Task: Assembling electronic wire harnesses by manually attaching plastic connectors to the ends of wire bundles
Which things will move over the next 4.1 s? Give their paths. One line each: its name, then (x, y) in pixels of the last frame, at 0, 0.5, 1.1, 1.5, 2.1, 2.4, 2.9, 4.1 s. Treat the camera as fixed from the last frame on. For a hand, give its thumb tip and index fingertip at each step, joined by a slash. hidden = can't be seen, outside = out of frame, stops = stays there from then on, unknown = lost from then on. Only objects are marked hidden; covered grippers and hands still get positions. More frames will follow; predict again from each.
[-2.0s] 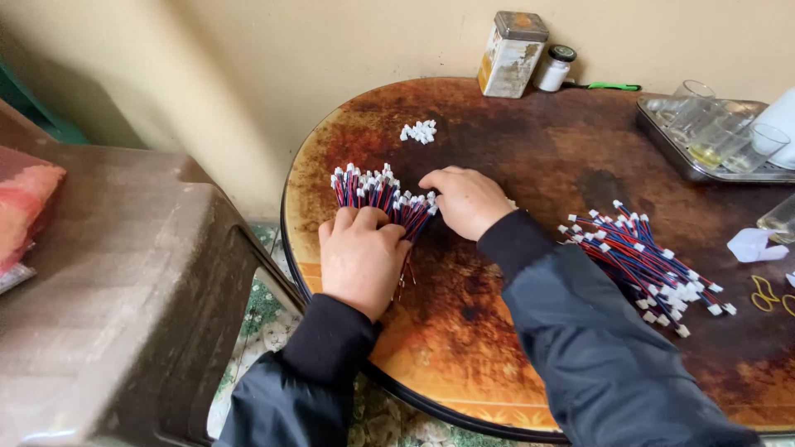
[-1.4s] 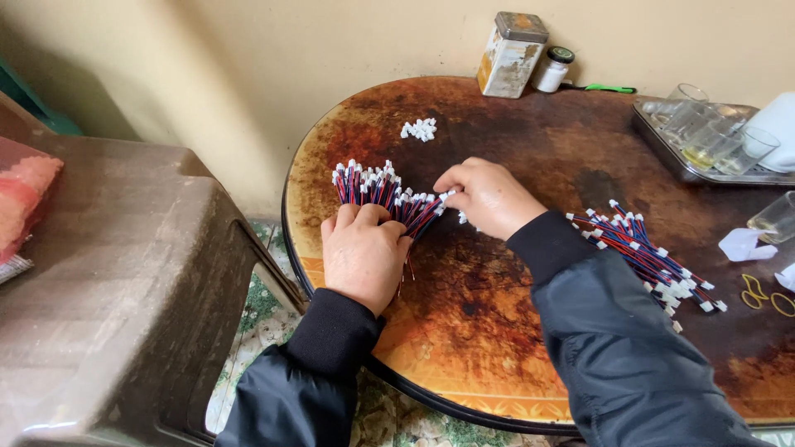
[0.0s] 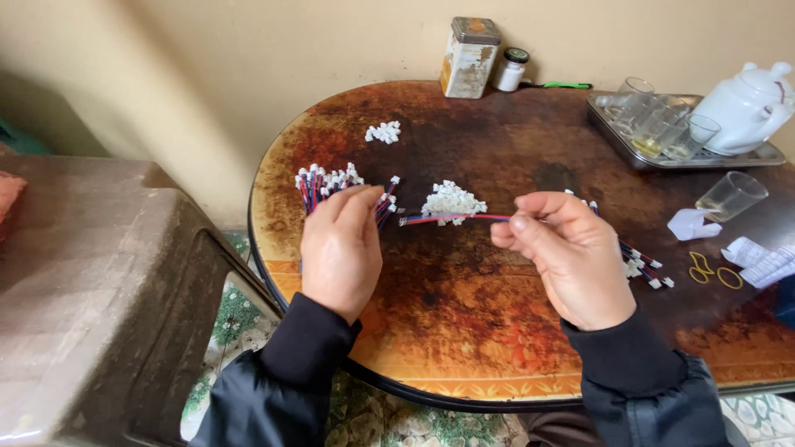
red, blue and black wire harness: (457, 217) (478, 254) (470, 253) (458, 255) (462, 256) (462, 257) (458, 255) (490, 269)
left hand: (368, 207)/(382, 192) (473, 261)/(476, 264) (434, 259)/(433, 270) (448, 258)/(454, 261) (444, 252)/(453, 253) (447, 248)/(454, 253) (446, 245)/(454, 251) (428, 230)/(432, 223)
right hand: (515, 222)/(518, 205) (483, 263)/(480, 235) (500, 242)/(504, 221) (466, 261)/(466, 270) (478, 250)/(471, 264) (477, 256)/(470, 267) (473, 251)/(465, 264) (504, 273)/(500, 284)

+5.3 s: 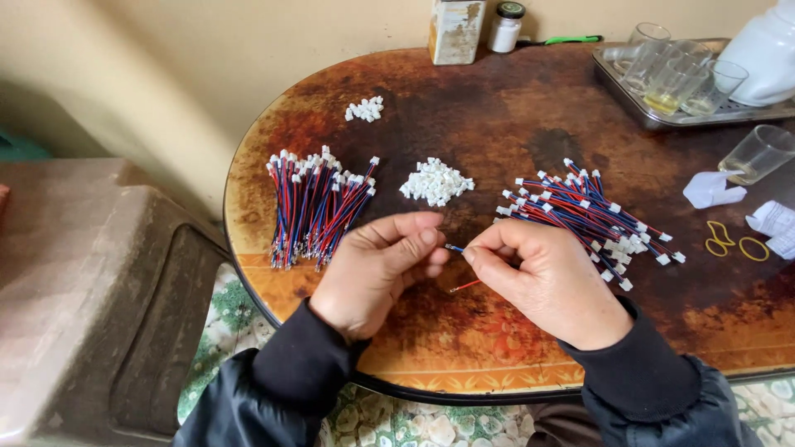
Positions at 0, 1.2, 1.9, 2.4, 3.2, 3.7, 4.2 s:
red, blue and black wire harness: (462, 253) (444, 257) stops
left hand: (435, 234)/(437, 223) (429, 247)/(440, 252) (419, 245)/(430, 243) (419, 246)/(431, 242) (426, 251)/(432, 244) (424, 251)/(432, 245) (433, 252)/(439, 256)
right hand: (474, 257)/(467, 267) (452, 256)/(452, 265) stops

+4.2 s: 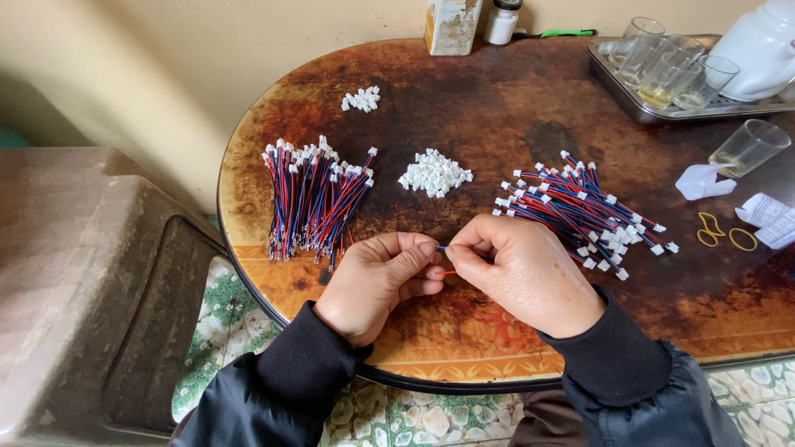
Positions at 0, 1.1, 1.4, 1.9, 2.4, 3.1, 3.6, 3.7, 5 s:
left hand: (435, 244)/(439, 249) (420, 242)/(430, 239) (423, 243)/(432, 240) (425, 241)/(433, 237) (422, 241)/(433, 238) (425, 242)/(434, 239) (427, 245)/(439, 243) (428, 245)/(440, 243) (419, 240)/(428, 237)

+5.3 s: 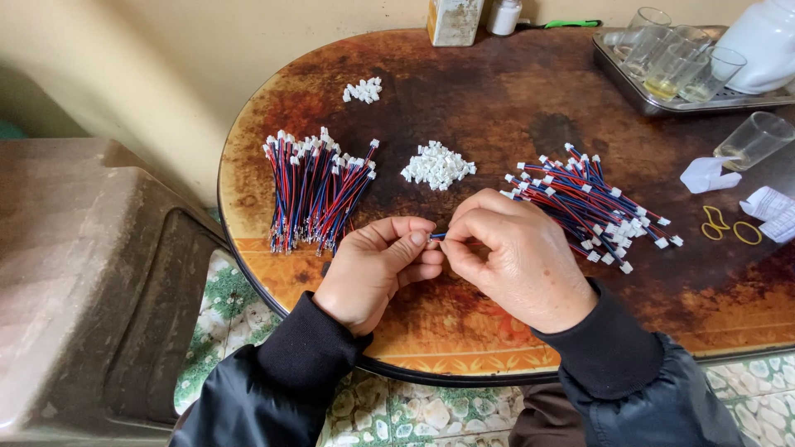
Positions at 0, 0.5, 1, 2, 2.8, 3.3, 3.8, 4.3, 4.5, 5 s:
red, blue and black wire harness: (441, 237) (497, 198) hidden hidden hidden hidden hidden hidden hidden hidden
red, blue and black wire harness: hidden hidden (342, 179) (380, 151) (451, 228) (432, 237) (435, 232) (435, 222) (434, 243) (467, 222)
small white plastic connector: (426, 237) (479, 194) hidden hidden hidden hidden hidden hidden hidden hidden
left hand: (422, 231)/(432, 229) (411, 215)/(413, 199) (334, 196)/(334, 186) (319, 179)/(322, 149) (428, 238)/(432, 245) (422, 238)/(421, 250) (423, 235)/(425, 237) (414, 225)/(417, 226) (420, 236)/(421, 238) (401, 180)/(401, 170)
right hand: (449, 238)/(455, 251) (496, 206)/(498, 205) (478, 152)/(479, 139) (459, 170)/(457, 127) (476, 228)/(472, 196) (438, 240)/(439, 219) (448, 235)/(452, 246) (448, 230)/(447, 215) (439, 251)/(444, 259) (475, 229)/(470, 237)

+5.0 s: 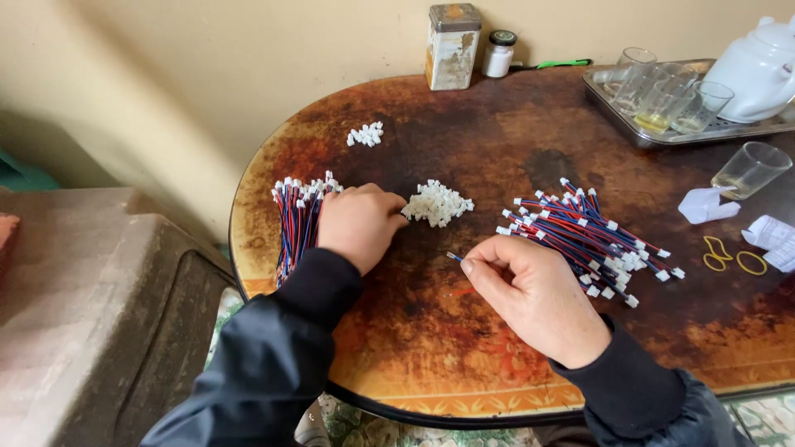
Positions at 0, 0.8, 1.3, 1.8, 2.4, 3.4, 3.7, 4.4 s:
red, blue and black wire harness: (462, 260) (463, 264) (439, 272) stops
left hand: (402, 218)/(403, 208) (418, 234)/(420, 232) (416, 265)/(423, 262) (421, 277)/(428, 267) (422, 280)/(429, 267) (431, 274)/(431, 255) (426, 269)/(425, 250) (417, 275)/(420, 251)
right hand: (471, 266)/(467, 274) (470, 267)/(465, 274) (449, 272)/(445, 281) (448, 280)/(448, 288) (447, 281)/(449, 290) (442, 270)/(445, 280) (441, 265)/(437, 273) (448, 277)/(452, 285)

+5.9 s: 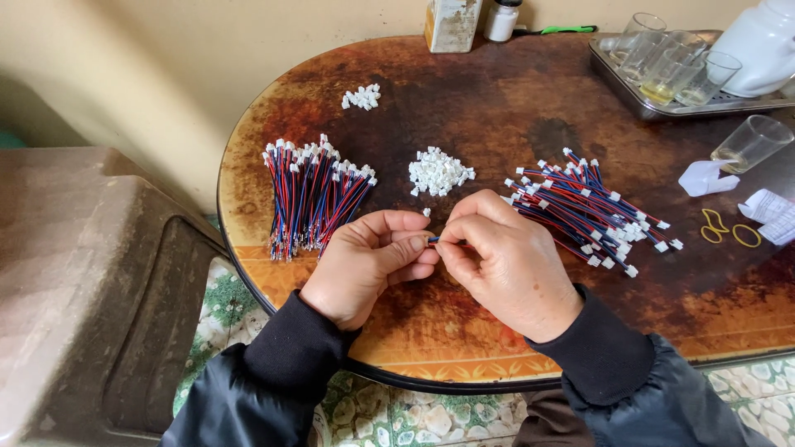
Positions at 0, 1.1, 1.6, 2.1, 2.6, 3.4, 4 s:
red, blue and black wire harness: (436, 241) (438, 248) (436, 255) (520, 194) hidden hidden hidden
red, blue and black wire harness: hidden hidden hidden hidden hidden (362, 195) (380, 195)
small white plastic connector: (425, 241) hidden hidden (495, 192) hidden hidden hidden
left hand: (421, 243)/(421, 225) (421, 253)/(429, 221) (426, 254)/(434, 226) (395, 224)/(399, 205) (304, 191)/(309, 166) (356, 225)/(355, 191) (358, 223)/(359, 213)
right hand: (450, 242)/(452, 250) (445, 257)/(449, 256) (442, 254)/(448, 259) (523, 200)/(524, 193) (386, 172)/(378, 165) (383, 187)/(384, 184) (429, 175)/(414, 168)

